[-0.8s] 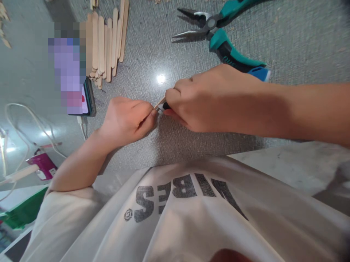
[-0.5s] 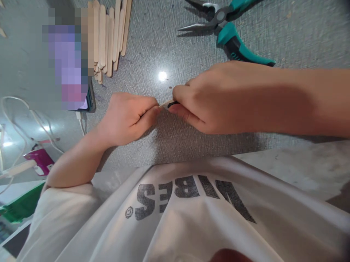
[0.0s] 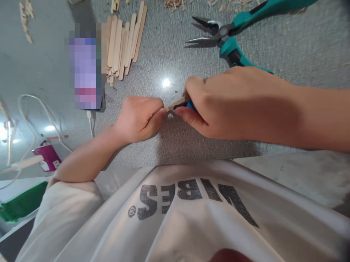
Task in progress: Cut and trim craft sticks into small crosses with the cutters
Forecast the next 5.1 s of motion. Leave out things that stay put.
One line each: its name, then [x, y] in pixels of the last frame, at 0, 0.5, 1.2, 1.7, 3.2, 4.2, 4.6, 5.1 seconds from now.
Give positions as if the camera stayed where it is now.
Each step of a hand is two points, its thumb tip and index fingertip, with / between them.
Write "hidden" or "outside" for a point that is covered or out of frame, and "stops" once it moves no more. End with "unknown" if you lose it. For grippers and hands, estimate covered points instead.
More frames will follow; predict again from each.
wooden craft stick: [174, 105] [175, 100] [175, 101] [175, 101] [175, 96] stops
right hand: [174, 110]/[187, 98] [173, 110]/[196, 96] [175, 110]/[197, 100] [178, 108]/[196, 98] [176, 108]/[191, 90] [171, 114]/[198, 90] [170, 109]/[191, 88] [170, 111]/[193, 88]

